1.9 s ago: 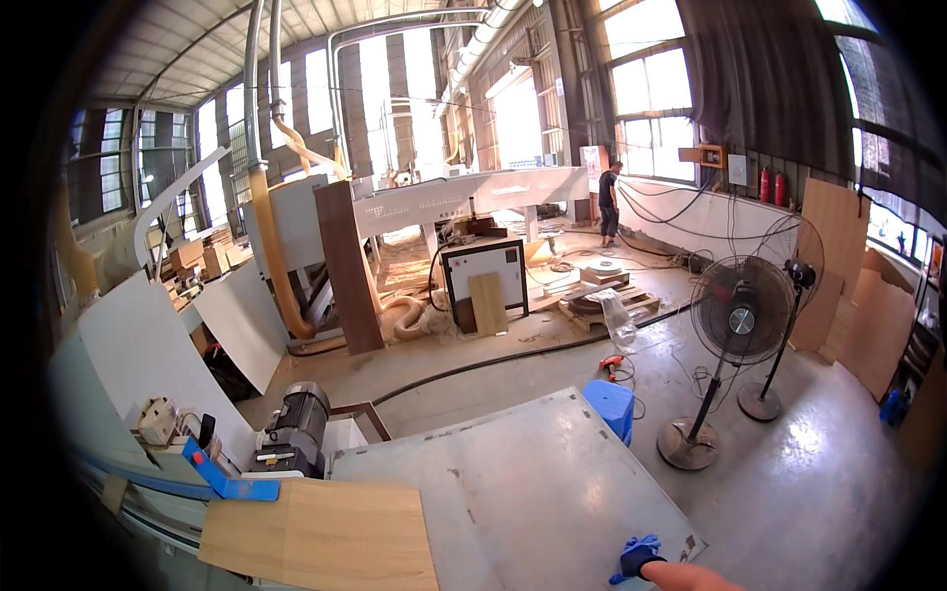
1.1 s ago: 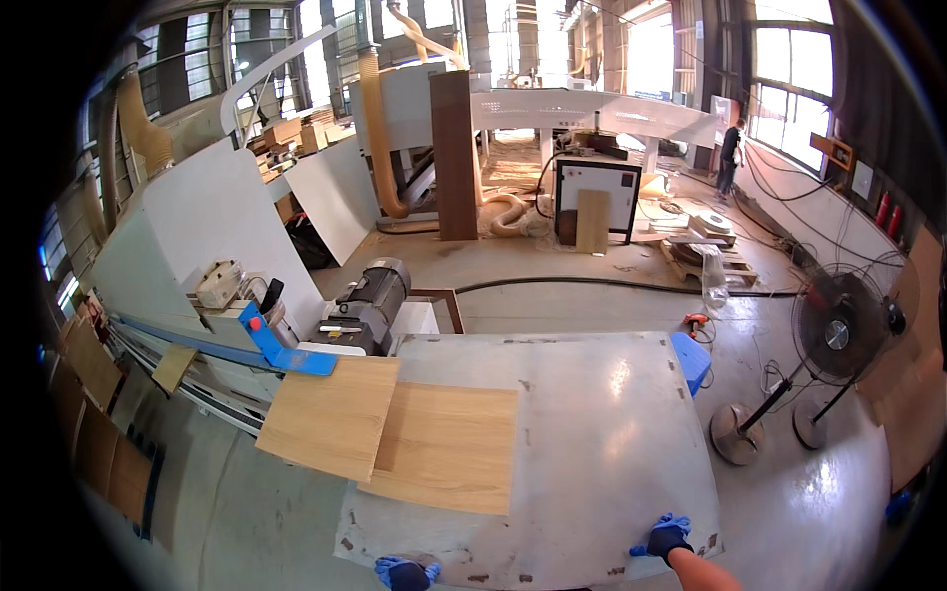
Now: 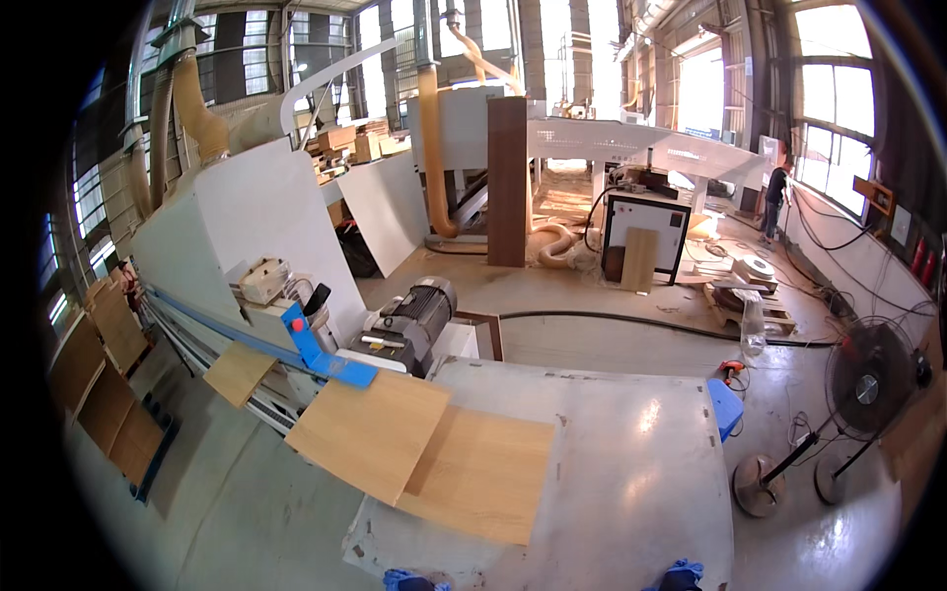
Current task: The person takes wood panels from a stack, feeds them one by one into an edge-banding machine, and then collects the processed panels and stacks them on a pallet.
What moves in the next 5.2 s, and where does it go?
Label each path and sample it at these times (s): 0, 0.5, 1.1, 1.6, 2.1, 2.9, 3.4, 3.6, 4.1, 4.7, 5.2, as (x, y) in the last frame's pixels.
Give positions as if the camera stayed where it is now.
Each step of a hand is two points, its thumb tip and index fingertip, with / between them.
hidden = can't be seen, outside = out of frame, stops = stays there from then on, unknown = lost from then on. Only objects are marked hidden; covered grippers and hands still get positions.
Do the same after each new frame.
left hand: (433, 584)/(429, 587) (449, 584)/(399, 572) (456, 583)/(403, 570) (451, 586)/(397, 570) (448, 587)/(396, 570) (435, 581)/(420, 584) (433, 581)/(418, 582) (437, 580)/(419, 582) (434, 580)/(420, 582) stops
right hand: outside/(663, 576) outside/(667, 578) (656, 588)/(676, 576) outside/(693, 556) outside/(691, 561) stops

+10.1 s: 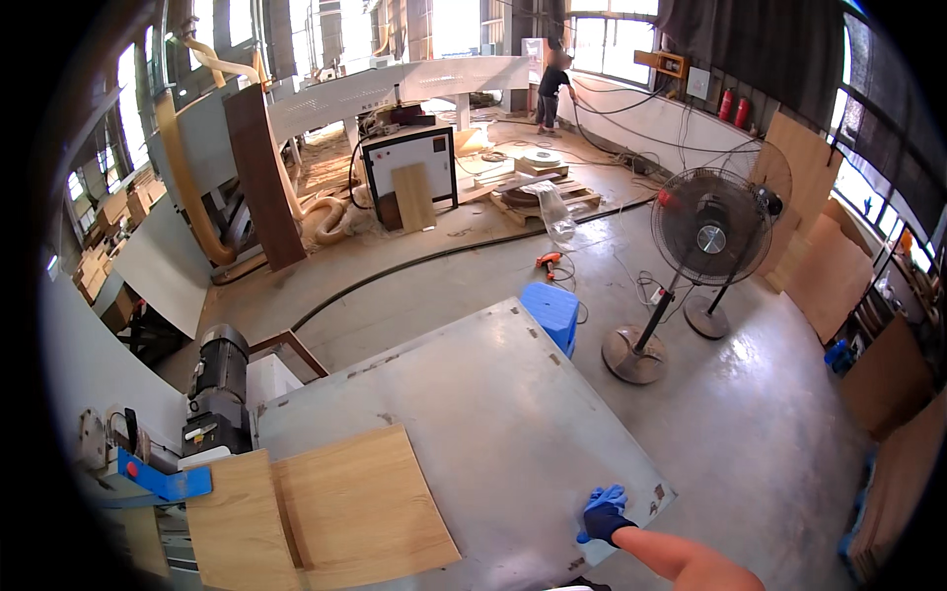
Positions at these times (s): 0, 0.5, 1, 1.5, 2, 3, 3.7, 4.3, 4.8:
right hand: (578, 537)/(603, 489) (573, 537)/(599, 487) (573, 536)/(600, 485) (575, 536)/(601, 486) (569, 535)/(592, 484) (538, 493)/(543, 482) (489, 479)/(483, 483) (488, 479)/(480, 482) (501, 495)/(496, 499)

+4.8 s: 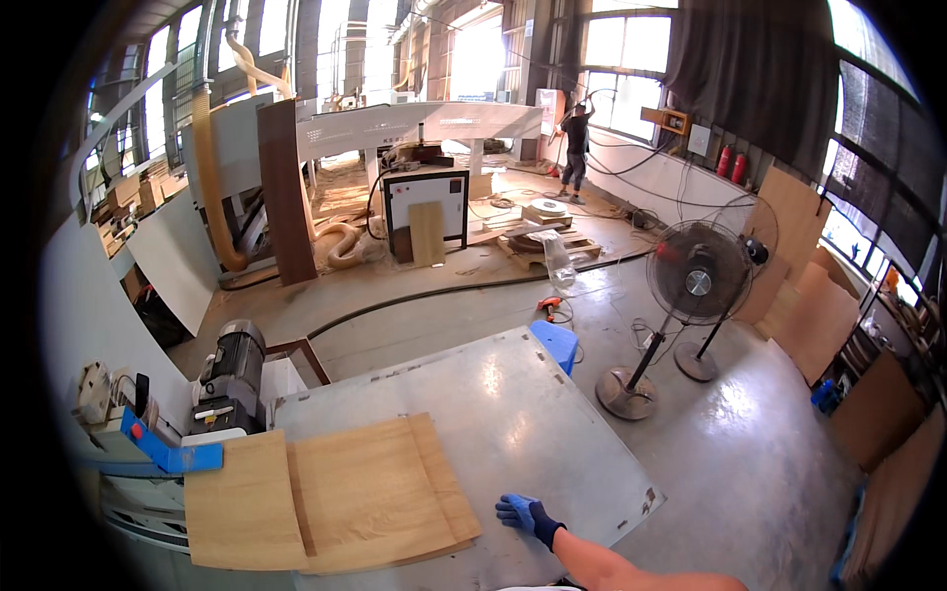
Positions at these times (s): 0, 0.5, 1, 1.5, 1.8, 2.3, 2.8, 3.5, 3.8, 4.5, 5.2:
right hand: (503, 496)/(498, 500) (507, 501)/(500, 502) (510, 500)/(502, 501) (511, 502)/(503, 503) (510, 502)/(503, 502) (508, 500)/(501, 501) (504, 498)/(509, 502) (436, 481)/(446, 483) (439, 481)/(450, 481) (457, 480)/(454, 484) (457, 482)/(450, 488)

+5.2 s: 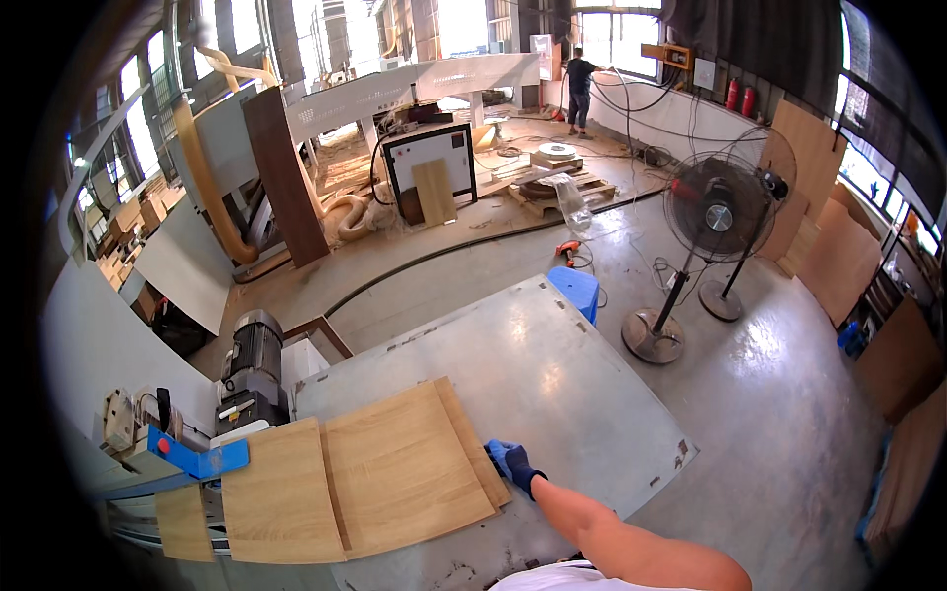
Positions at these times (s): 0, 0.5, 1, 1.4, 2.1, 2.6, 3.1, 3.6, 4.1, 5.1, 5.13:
stack of light oak wood panels: (407, 468) (407, 468) (407, 468) (407, 468) (407, 468) (414, 468) (396, 468) (402, 469) (428, 499) (501, 581) (501, 580)
left hand: outside outside outside outside (320, 576)/(333, 565) (345, 560)/(350, 552) (344, 517)/(315, 515) (346, 490)/(334, 500) (399, 560)/(396, 562) outside outside
right hand: (489, 442)/(484, 448) (494, 441)/(487, 448) (494, 439)/(487, 447) (493, 438)/(489, 450) (479, 437)/(479, 437) (485, 437)/(486, 437) (480, 434)/(475, 442) (484, 423)/(480, 431) (465, 436)/(466, 438) (492, 496)/(484, 489) (491, 498)/(483, 491)

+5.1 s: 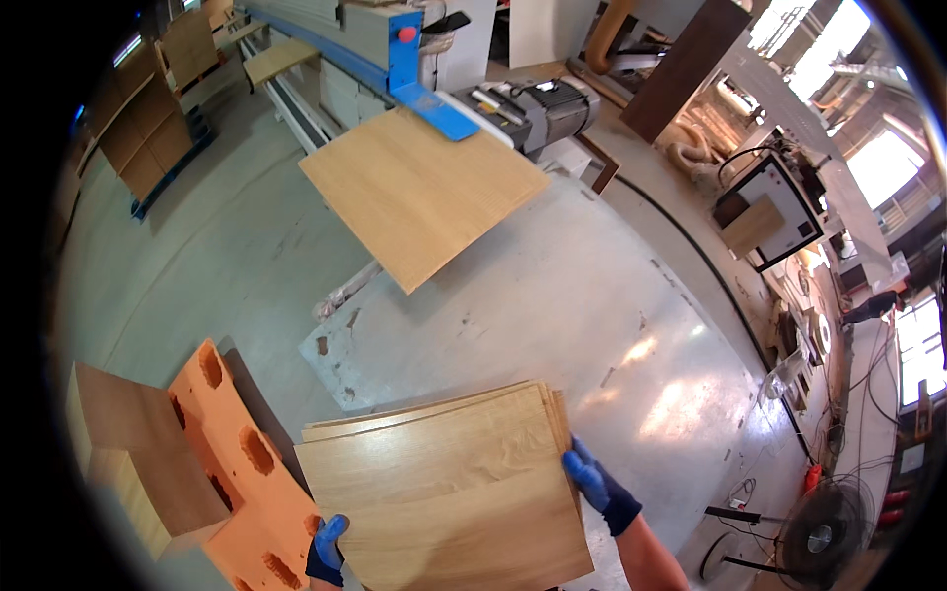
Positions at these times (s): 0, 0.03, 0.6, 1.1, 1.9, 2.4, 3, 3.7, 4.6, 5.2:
stack of light oak wood panels: (444, 495) (446, 495) (549, 500) (568, 538) (564, 509) outside outside hidden (135, 522) (131, 513)
left hand: (343, 520)/(348, 497) (345, 516)/(350, 495) (385, 551)/(354, 516) (452, 560)/(411, 528) (458, 586)/(410, 521) outside/(311, 590) unknown
right hand: (568, 459)/(557, 435) (566, 459)/(555, 435) (691, 496)/(689, 448) (699, 454)/(696, 425) (715, 448)/(703, 429) (460, 540)/(460, 528) (184, 551)/(188, 543) (133, 501)/(139, 494) (190, 543)/(195, 543) (183, 534)/(189, 538)

